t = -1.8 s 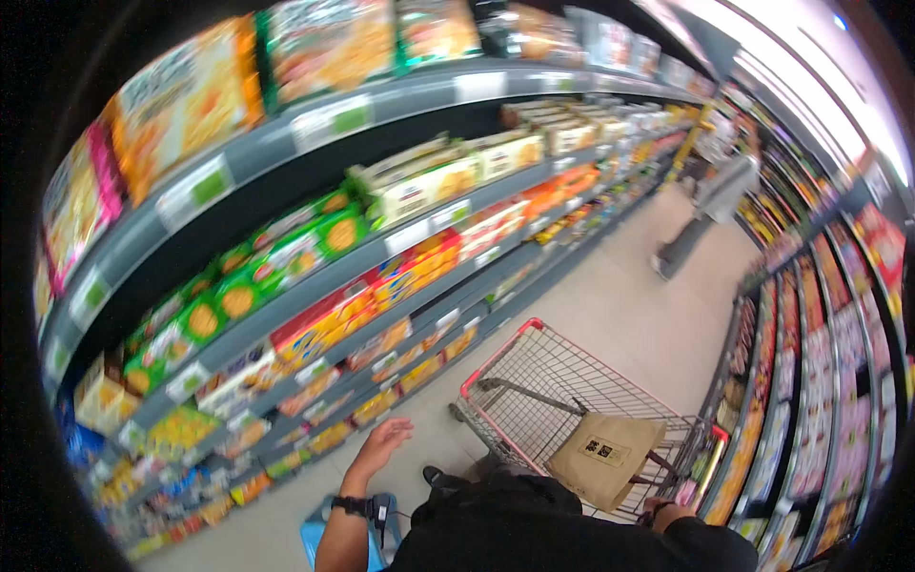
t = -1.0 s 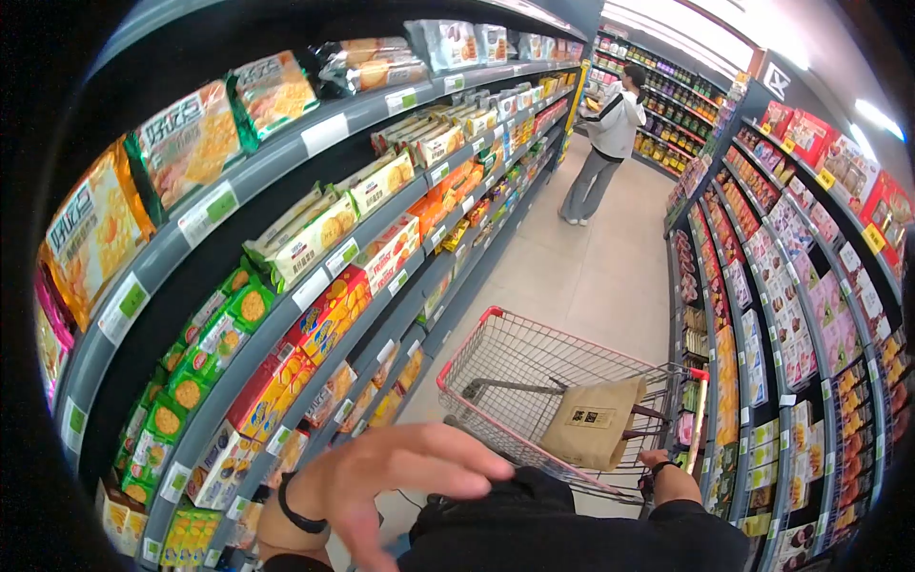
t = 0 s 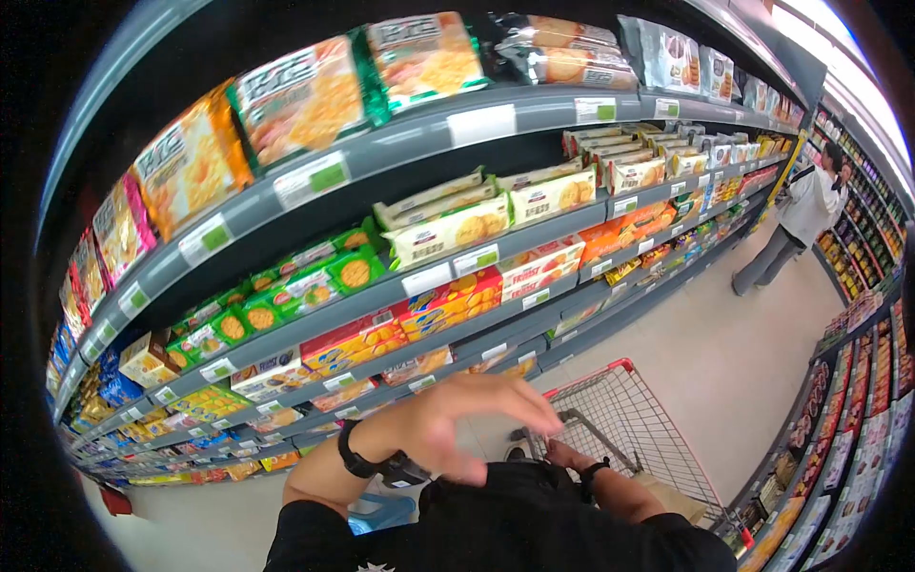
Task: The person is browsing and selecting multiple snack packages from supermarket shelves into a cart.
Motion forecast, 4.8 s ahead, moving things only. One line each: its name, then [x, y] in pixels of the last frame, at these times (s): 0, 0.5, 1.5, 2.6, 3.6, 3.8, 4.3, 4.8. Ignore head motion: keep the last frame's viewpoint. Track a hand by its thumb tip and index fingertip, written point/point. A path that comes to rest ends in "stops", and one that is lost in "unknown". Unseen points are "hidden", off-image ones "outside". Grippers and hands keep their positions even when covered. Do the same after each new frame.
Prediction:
wire shopping cart with red trim: [629, 443] [647, 431] [661, 438] [651, 438] stops
cream and green biscuit pack: [553, 196] [553, 196] [574, 185] [506, 428] [401, 472] [396, 476] [406, 461] [409, 449]
left hand: [476, 474]/[541, 426] [511, 307]/[510, 288] [554, 198]/[556, 176] [454, 410]/[463, 410] [345, 470]/[352, 461] [353, 468]/[362, 461] [341, 462]/[362, 450] [346, 456]/[366, 454]
right hand: [543, 454]/[546, 445] [589, 418]/[594, 415] [605, 395]/[605, 389] [550, 402]/[541, 397] [407, 482]/[408, 446] [392, 503]/[386, 446] [421, 468]/[424, 438] [439, 450]/[437, 441]

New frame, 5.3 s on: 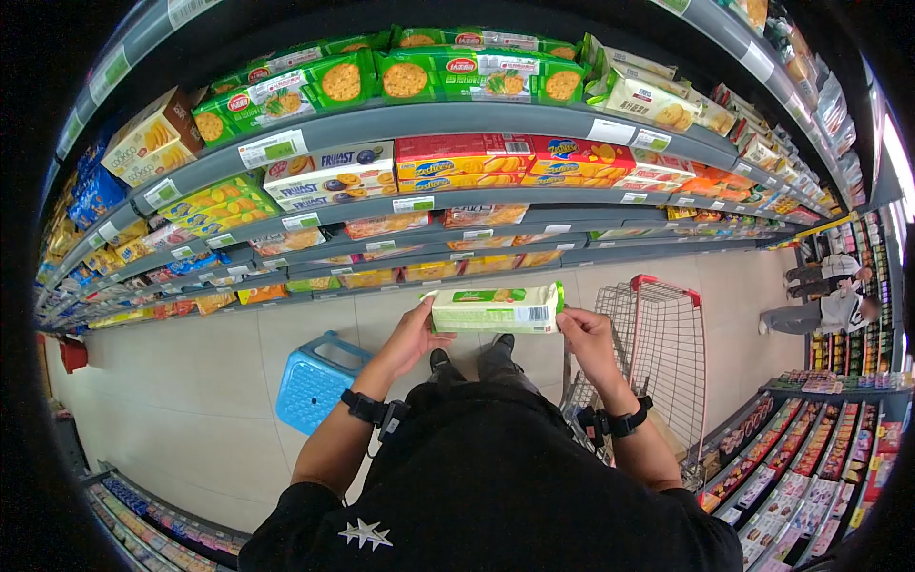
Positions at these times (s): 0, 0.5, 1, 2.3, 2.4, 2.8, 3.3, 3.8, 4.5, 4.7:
cream and green biscuit pack: [495, 309] [482, 332] [478, 328] [600, 358] [642, 337] [639, 340] [619, 327] stops
left hand: [427, 294]/[451, 301] [424, 279]/[435, 283] [426, 269]/[437, 273] [548, 357]/[556, 341] [528, 391]/[535, 381] [613, 396]/[609, 379] [592, 411]/[584, 396] [593, 402]/[581, 393] [560, 407]/[553, 406] [527, 417]/[521, 415]
right hand: [559, 317]/[553, 319] [527, 364]/[524, 348] [517, 373]/[515, 358] [654, 360]/[631, 349] [679, 346]/[666, 339] [657, 336]/[650, 337] [637, 328]/[631, 329] [638, 337]/[632, 336] [635, 342]/[629, 341] [631, 342]/[626, 342]

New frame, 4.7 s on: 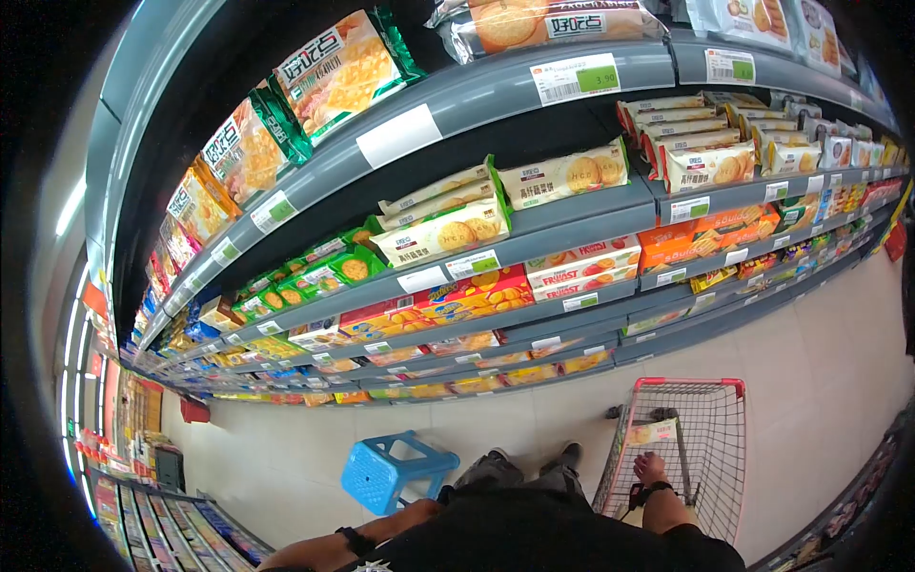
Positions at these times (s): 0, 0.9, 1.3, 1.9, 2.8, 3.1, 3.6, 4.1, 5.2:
cream and green biscuit pack: [563, 176] [563, 176] [554, 177] [583, 197] [632, 467] [627, 484] [623, 479] [625, 479] [659, 471]
left hand: [446, 515]/[451, 513] [450, 480]/[461, 476] [449, 436]/[452, 435] [472, 362]/[477, 361] [599, 448]/[617, 423] [609, 468]/[622, 446] [606, 456]/[611, 446] [604, 456]/[611, 446] [552, 461]/[560, 453]
right hand: [647, 452]/[642, 453] [615, 310]/[615, 292] [525, 189]/[517, 149] [560, 197]/[548, 163] [673, 509]/[676, 489] [668, 516]/[668, 501] [669, 501]/[661, 490] [670, 504]/[665, 492] [649, 477]/[656, 482]

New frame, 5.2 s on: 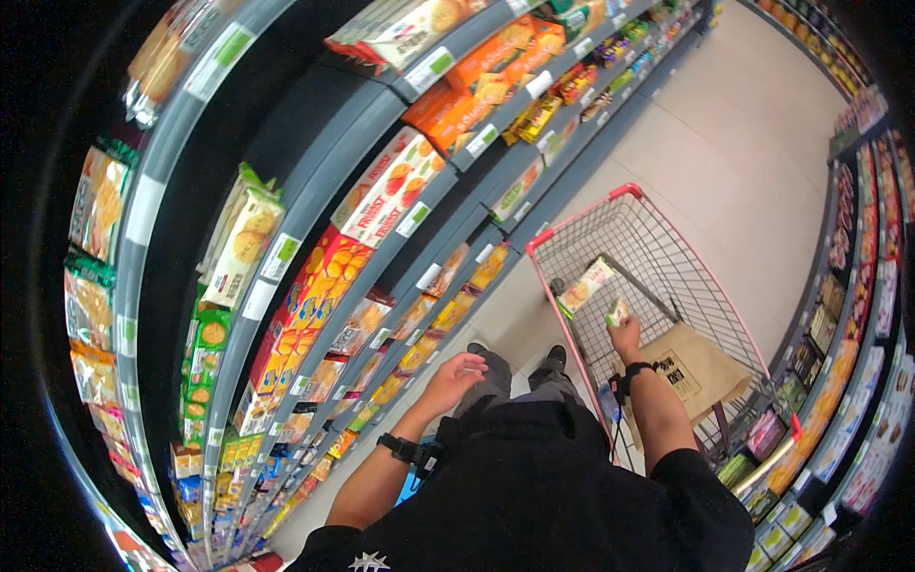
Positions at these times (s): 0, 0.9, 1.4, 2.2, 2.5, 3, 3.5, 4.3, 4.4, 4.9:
cream and green biscuit pack: [244, 247] [244, 247] [244, 247] [247, 251] [243, 253] [227, 262] [275, 352] [314, 399] stops
left hand: [480, 373]/[484, 361] [358, 355]/[363, 341] [255, 360]/[251, 338] [135, 334]/[139, 290] [113, 422]/[95, 341] [203, 480]/[215, 408] [252, 424]/[257, 394] [292, 422]/[293, 406] stops
right hand: [609, 324]/[620, 325] [490, 354]/[482, 334] [195, 206]/[198, 171] [263, 223]/[251, 200] [262, 225]/[245, 204] [241, 234]/[236, 211] [271, 310]/[273, 290] [322, 372]/[330, 371] [323, 371]/[331, 371] [334, 377]/[335, 372]

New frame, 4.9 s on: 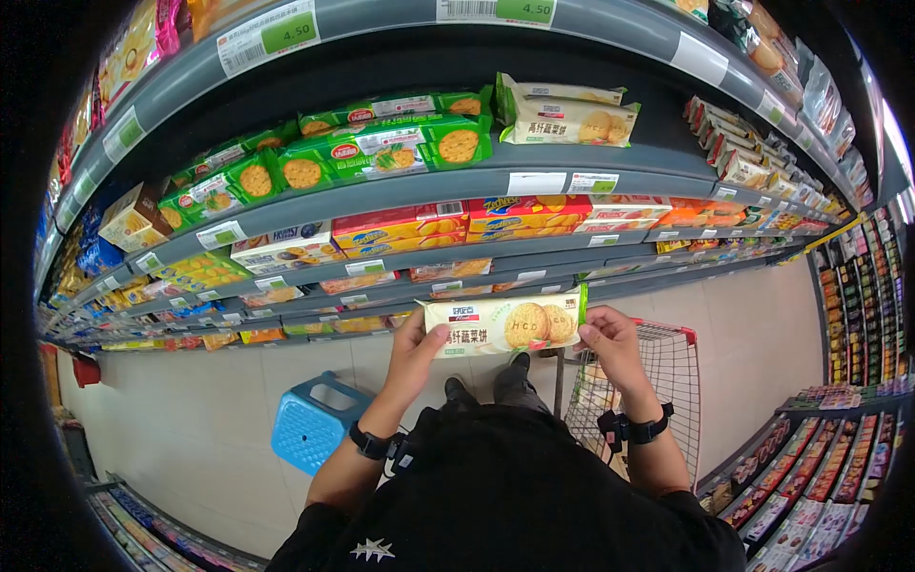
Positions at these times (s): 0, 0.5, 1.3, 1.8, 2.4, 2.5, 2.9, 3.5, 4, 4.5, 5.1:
cream and green biscuit pack: [503, 323] [499, 327] [508, 329] [523, 324] [519, 333] [517, 333] [515, 312] [470, 344] [485, 338] [596, 357] [654, 420]
left hand: [443, 325]/[448, 306] [436, 329]/[442, 309] [441, 329]/[448, 313] [456, 336]/[452, 316] [450, 342]/[447, 333] [449, 343]/[446, 334] [422, 318]/[428, 305] [414, 315]/[420, 293] [436, 313]/[439, 287] [558, 336]/[559, 334] [644, 377]/[638, 375]
right hand: [582, 325]/[579, 321] [577, 329]/[578, 327] [570, 324]/[562, 308] [580, 317]/[570, 308] [576, 321]/[566, 312] [575, 321]/[566, 312] [565, 333]/[569, 310] [532, 383]/[509, 377] [551, 382]/[533, 378] [627, 388]/[630, 368] [660, 434]/[652, 432]

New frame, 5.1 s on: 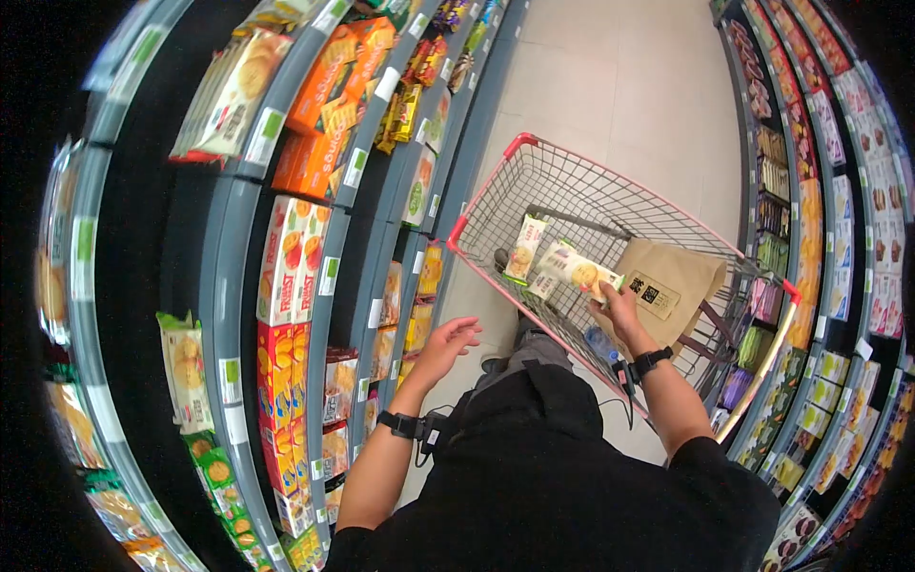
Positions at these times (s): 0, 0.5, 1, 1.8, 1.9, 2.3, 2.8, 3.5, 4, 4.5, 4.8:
cream and green biscuit pack: [187, 375] [187, 375] [187, 375] [187, 375] [187, 375] [193, 379] [196, 392] [326, 363] [443, 311] [524, 266] [553, 253]
left hand: [471, 331]/[477, 320] [470, 326]/[474, 318] [447, 346]/[451, 338] [241, 476]/[212, 461] [231, 480]/[202, 464] [216, 470]/[189, 454] [216, 486]/[188, 469] [289, 428]/[265, 400] [356, 328]/[328, 288] [470, 219]/[467, 185] [519, 196]/[522, 166]
right hand: [602, 282]/[598, 282] [595, 283]/[590, 288] [570, 301]/[567, 306] [232, 380]/[210, 360] [205, 383]/[181, 358] [175, 384]/[161, 342] [183, 405]/[170, 379] [342, 375]/[339, 355] [521, 369]/[503, 298] [568, 357]/[579, 297] [578, 351]/[602, 295]

